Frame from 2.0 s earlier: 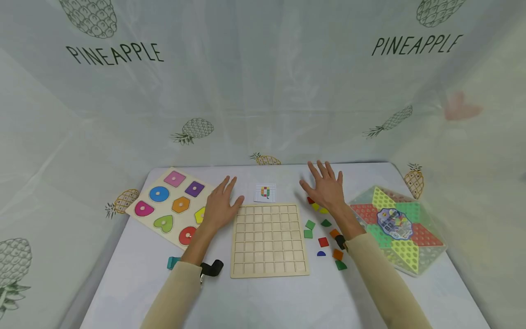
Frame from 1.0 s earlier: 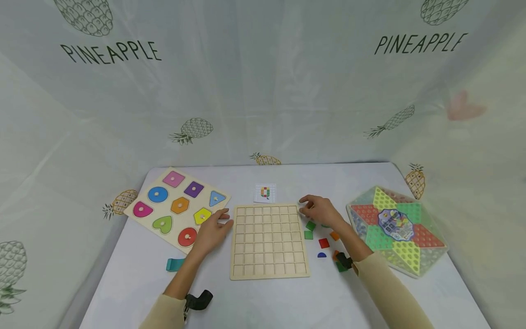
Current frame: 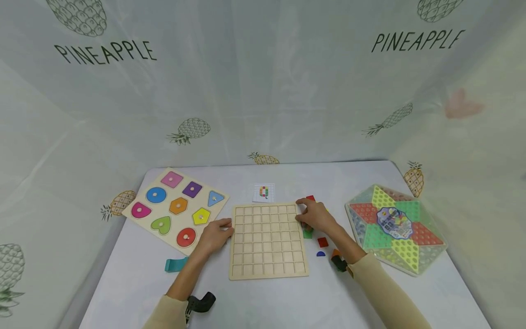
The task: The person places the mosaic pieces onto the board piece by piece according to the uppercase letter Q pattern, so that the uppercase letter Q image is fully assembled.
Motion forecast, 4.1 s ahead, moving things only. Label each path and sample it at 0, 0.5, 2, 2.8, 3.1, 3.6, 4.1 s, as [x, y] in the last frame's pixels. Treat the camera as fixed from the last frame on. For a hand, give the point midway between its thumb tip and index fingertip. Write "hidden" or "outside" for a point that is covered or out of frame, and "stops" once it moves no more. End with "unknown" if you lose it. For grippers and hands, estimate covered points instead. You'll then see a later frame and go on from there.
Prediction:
right hand: [298, 213] [298, 213] [298, 213] [298, 212] [305, 201] [322, 198] [320, 204]

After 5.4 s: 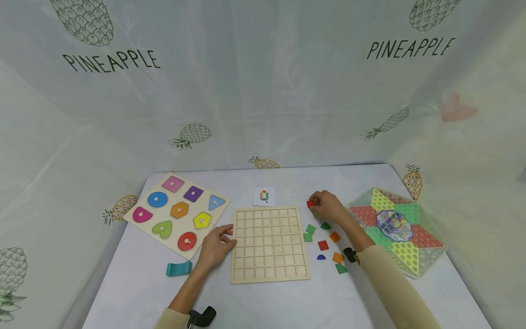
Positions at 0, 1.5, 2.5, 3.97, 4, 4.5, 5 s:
red square mosaic piece: [311, 204] [310, 203] [284, 208] [267, 221] stops
right hand: [313, 207] [312, 205] [286, 208] [269, 222] stops

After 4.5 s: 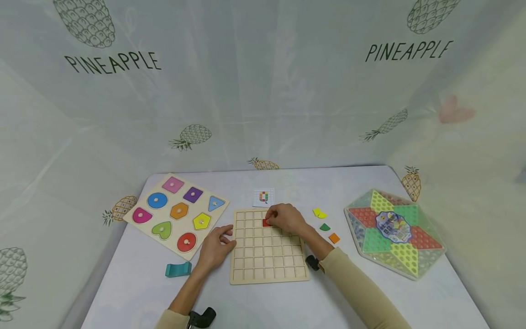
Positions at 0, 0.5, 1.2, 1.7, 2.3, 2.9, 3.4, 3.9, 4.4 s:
right hand: [268, 223] [268, 224] [287, 216] [306, 223] [313, 230] [321, 217] stops

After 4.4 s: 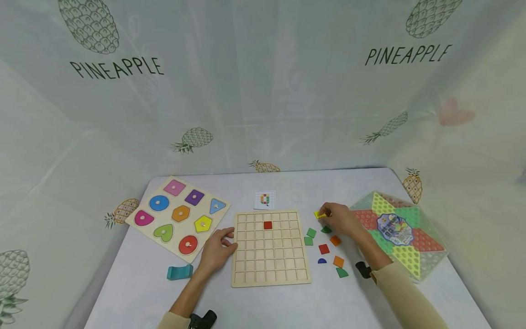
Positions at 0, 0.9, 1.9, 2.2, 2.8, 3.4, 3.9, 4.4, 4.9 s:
yellow mosaic piece: [323, 216] [287, 218] [277, 222] stops
right hand: [323, 221] [289, 219] [275, 226] [275, 223] [275, 225] [274, 226] [281, 223] [313, 213] [318, 218]

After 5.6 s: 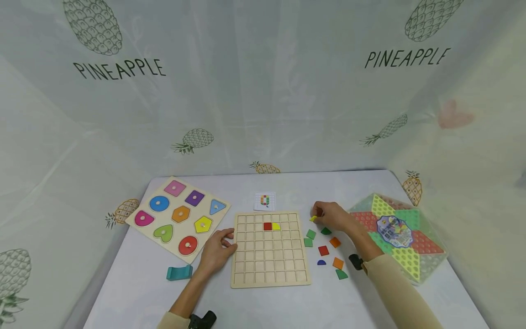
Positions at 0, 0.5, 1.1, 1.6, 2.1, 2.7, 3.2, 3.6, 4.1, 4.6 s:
yellow mosaic piece: [313, 218] [307, 216] [281, 215] [265, 223] [260, 227] stops
right hand: [318, 221] [308, 219] [281, 218] [266, 223] [260, 227] stops

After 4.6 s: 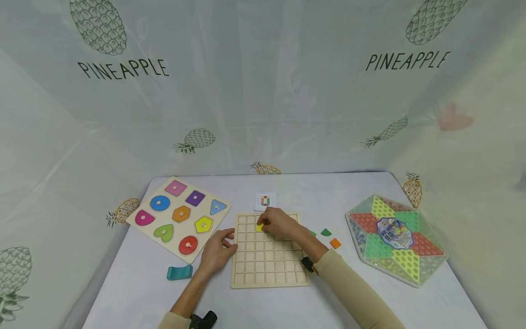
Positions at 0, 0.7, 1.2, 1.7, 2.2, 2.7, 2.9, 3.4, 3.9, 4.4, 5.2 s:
light green square mosaic piece: [313, 234] [313, 234] [313, 234] [311, 235] [310, 235] [310, 235] [310, 235] [310, 235] [304, 231] [286, 228] [277, 236]
right hand: [260, 230] [290, 222] [311, 232] [311, 237] [312, 238] [312, 239] [312, 239] [311, 238] [306, 233] [288, 228] [278, 236]

